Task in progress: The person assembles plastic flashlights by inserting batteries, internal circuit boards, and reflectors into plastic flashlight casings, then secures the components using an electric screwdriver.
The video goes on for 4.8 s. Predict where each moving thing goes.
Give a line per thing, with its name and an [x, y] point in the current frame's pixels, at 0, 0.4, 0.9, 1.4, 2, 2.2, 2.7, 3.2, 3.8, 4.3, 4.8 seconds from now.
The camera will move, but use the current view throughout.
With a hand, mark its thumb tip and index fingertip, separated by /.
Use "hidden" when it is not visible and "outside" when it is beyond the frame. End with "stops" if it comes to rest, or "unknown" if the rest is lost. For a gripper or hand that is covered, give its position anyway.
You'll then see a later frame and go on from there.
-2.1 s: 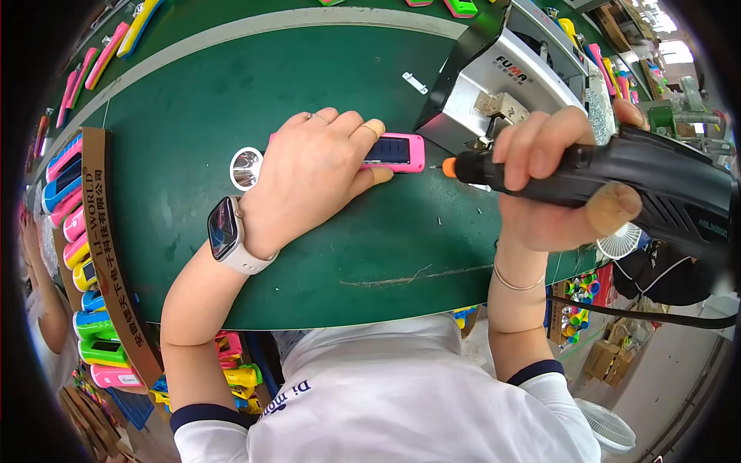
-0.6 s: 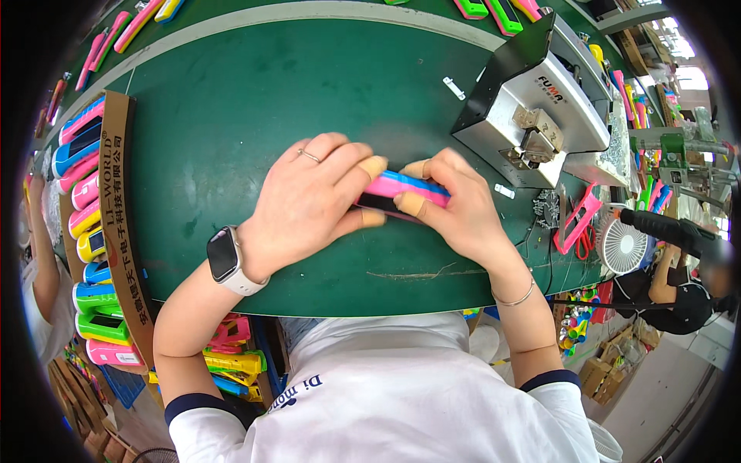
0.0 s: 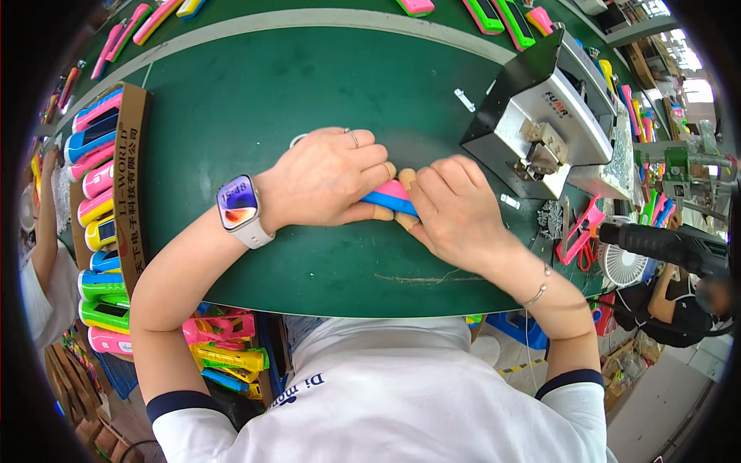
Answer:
black electric screwdriver: [666, 247] [666, 247] [657, 266] [670, 171] [615, 199] [608, 201] [597, 201] [646, 176] [602, 200] [625, 214] [670, 245]
pink and blue flashlight: [380, 194] [378, 98] outside stops
blue and yellow flashlight: [191, 6] [191, 6] outside [395, 180] [401, 181] [397, 182] [399, 180] [410, 162] [408, 163] [402, 199] [388, 197]
left hand: [376, 217]/[384, 174] [351, 102]/[363, 74] [209, 13]/[185, 12] [422, 223]/[445, 182] [430, 215]/[441, 177] [427, 216]/[441, 179] [428, 214]/[442, 178] [411, 187]/[427, 143] [414, 185]/[424, 142] [378, 222]/[393, 176] [378, 220]/[384, 186]
right hand: [412, 222]/[410, 189] [646, 285]/[673, 280] [654, 299]/[666, 214] [654, 140]/[657, 112] [595, 203]/[588, 127] [622, 221]/[615, 131] [564, 229]/[565, 141] [678, 177]/[664, 123] [587, 200]/[581, 131] [655, 264]/[657, 187] [414, 220]/[424, 185]

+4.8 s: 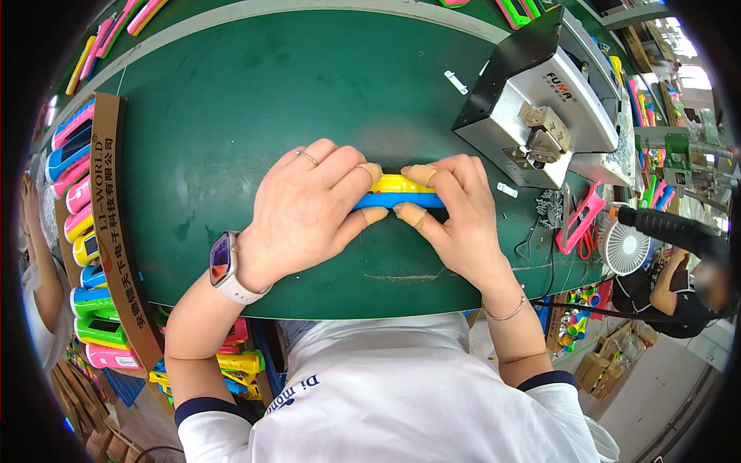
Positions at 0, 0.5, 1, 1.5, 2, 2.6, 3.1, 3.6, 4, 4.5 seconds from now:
black electric screwdriver: [677, 234] [677, 234] [677, 234] [674, 224] [698, 218] [646, 211] [636, 196] [658, 171] [632, 222] [628, 228]
blue and yellow flashlight: [373, 191] [373, 194] [380, 121] outside stops
yellow and pink flashlight: [148, 14] [148, 14] [148, 14] [170, 6] [339, 115] [381, 175] [382, 174] [388, 156] stops
left hand: [365, 213]/[369, 177] [357, 209]/[371, 164] [346, 130]/[371, 93] [158, 32]/[134, 31] [384, 161]/[407, 109] [408, 207]/[421, 169] [406, 206]/[426, 165] [397, 181]/[411, 137] stops
right hand: [404, 211]/[414, 174] [404, 199]/[409, 177] [418, 198]/[424, 149] [664, 244]/[657, 185] [703, 219]/[702, 146] [645, 221]/[626, 110] [571, 211]/[574, 111] [689, 169]/[662, 93] [642, 242]/[638, 130] [553, 233]/[573, 131]

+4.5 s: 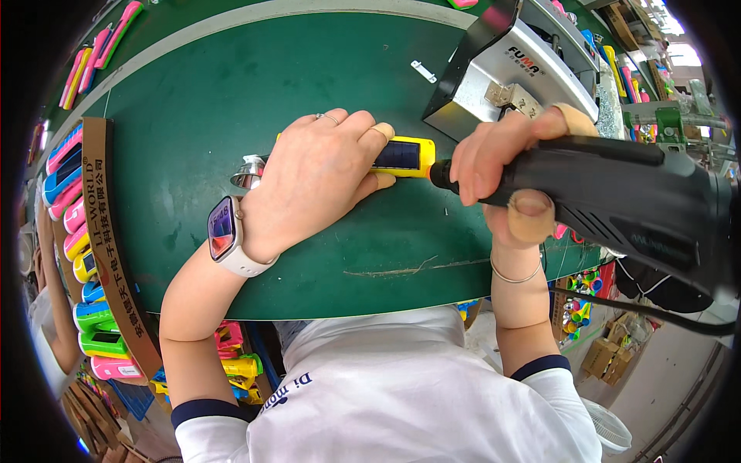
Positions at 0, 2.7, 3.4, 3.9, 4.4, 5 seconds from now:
black electric screwdriver: [596, 194] [660, 247] [640, 106] [598, 173] [577, 162] [645, 172]
yellow and pink flashlight: [357, 155] outside stops
pink and green flashlight: [119, 35] [149, 15] [341, 169] [343, 168] [340, 171] [341, 150]
left hand: [377, 178]/[383, 136] [144, 25]/[127, 35] [397, 206]/[421, 156] [391, 203]/[402, 162] [393, 203]/[403, 162] [383, 179]/[397, 127]
right hand: [519, 213]/[532, 101] [663, 274]/[683, 194] [677, 105]/[623, 38] [622, 212]/[558, 60] [586, 212]/[532, 65] [689, 207]/[672, 97]

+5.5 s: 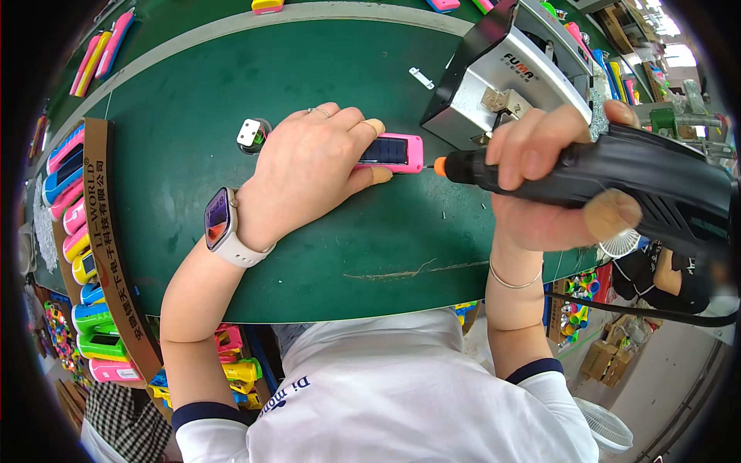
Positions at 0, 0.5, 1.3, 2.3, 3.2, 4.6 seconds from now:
black electric screwdriver: [596, 183] [592, 175] [670, 194] [670, 194] [641, 202] [595, 160]
pink and green flashlight: [345, 152] [346, 158] [342, 194] [333, 181] outside outside
blue and pink flashlight: [115, 44] [115, 44] [115, 44] [115, 44] [115, 44] [337, 173]
left hand: [375, 174]/[373, 131] [364, 184]/[372, 138] [330, 213]/[323, 178] [324, 205]/[319, 163] [176, 13]/outside [381, 199]/[388, 160]
right hand: [651, 232]/[613, 86] [599, 224]/[554, 79] [361, 209]/[368, 177] [358, 199]/[346, 162] [642, 217]/[643, 182] [585, 171]/[543, 61]

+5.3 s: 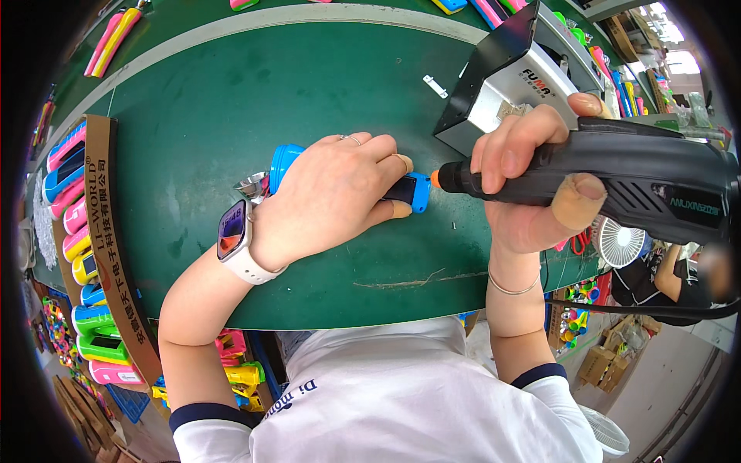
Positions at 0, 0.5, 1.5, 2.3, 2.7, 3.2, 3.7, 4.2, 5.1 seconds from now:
black electric screwdriver: [596, 179] [608, 204] [589, 174] [667, 224] [667, 224] [667, 224] [667, 224] [671, 238] [629, 207]
blue and pink flashlight: [348, 182] [351, 178] [353, 160] [348, 209] [356, 201] [348, 195] outside stops
pink and yellow flashlight: [117, 42] [117, 42] [117, 42] [117, 42] [117, 42] [117, 42] [117, 42] [124, 26] [356, 181]
left hand: [396, 208]/[403, 168] [381, 207]/[401, 161] [375, 184]/[383, 136] [335, 233]/[331, 192] [337, 218]/[338, 173] [337, 223]/[339, 178] [167, 15]/outside [134, 30]/[108, 42] [397, 213]/[407, 172]
right hand: [607, 188]/[567, 80] [617, 256]/[627, 126] [513, 192]/[512, 90] [372, 229]/[381, 190] [376, 199]/[387, 195] [373, 223]/[367, 183] [640, 282]/[664, 282] [676, 241]/[686, 209] [659, 214]/[625, 105]

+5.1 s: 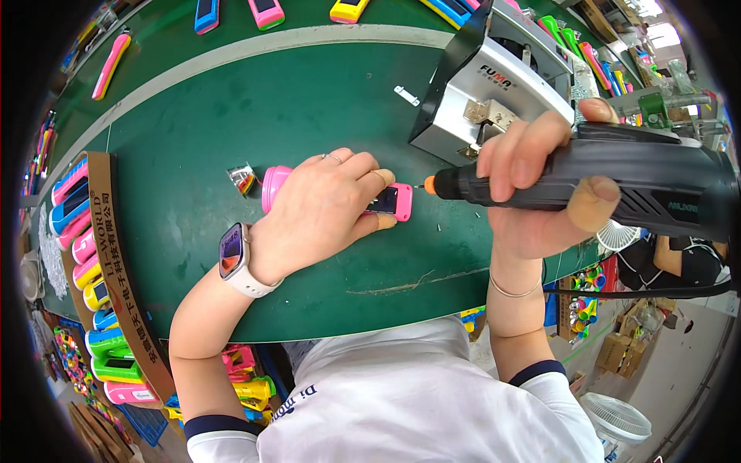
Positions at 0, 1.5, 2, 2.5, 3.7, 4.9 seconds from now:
black electric screwdriver: [591, 183] [593, 203] [626, 132] [576, 196] [590, 191] [586, 181]
pink and yellow flashlight: [337, 196] [344, 175] [344, 175] [347, 173] [342, 168] [212, 23]
left hand: [381, 222]/[385, 182] [422, 224]/[424, 198] [527, 54]/[518, 39] [339, 177]/[344, 131] [319, 194]/[321, 148] [143, 57]/[118, 51]
right hand: [630, 185]/[578, 79] [668, 256]/[643, 128] [660, 121]/[628, 70] [618, 206]/[580, 95] [631, 215]/[599, 117] [587, 202]/[573, 131]

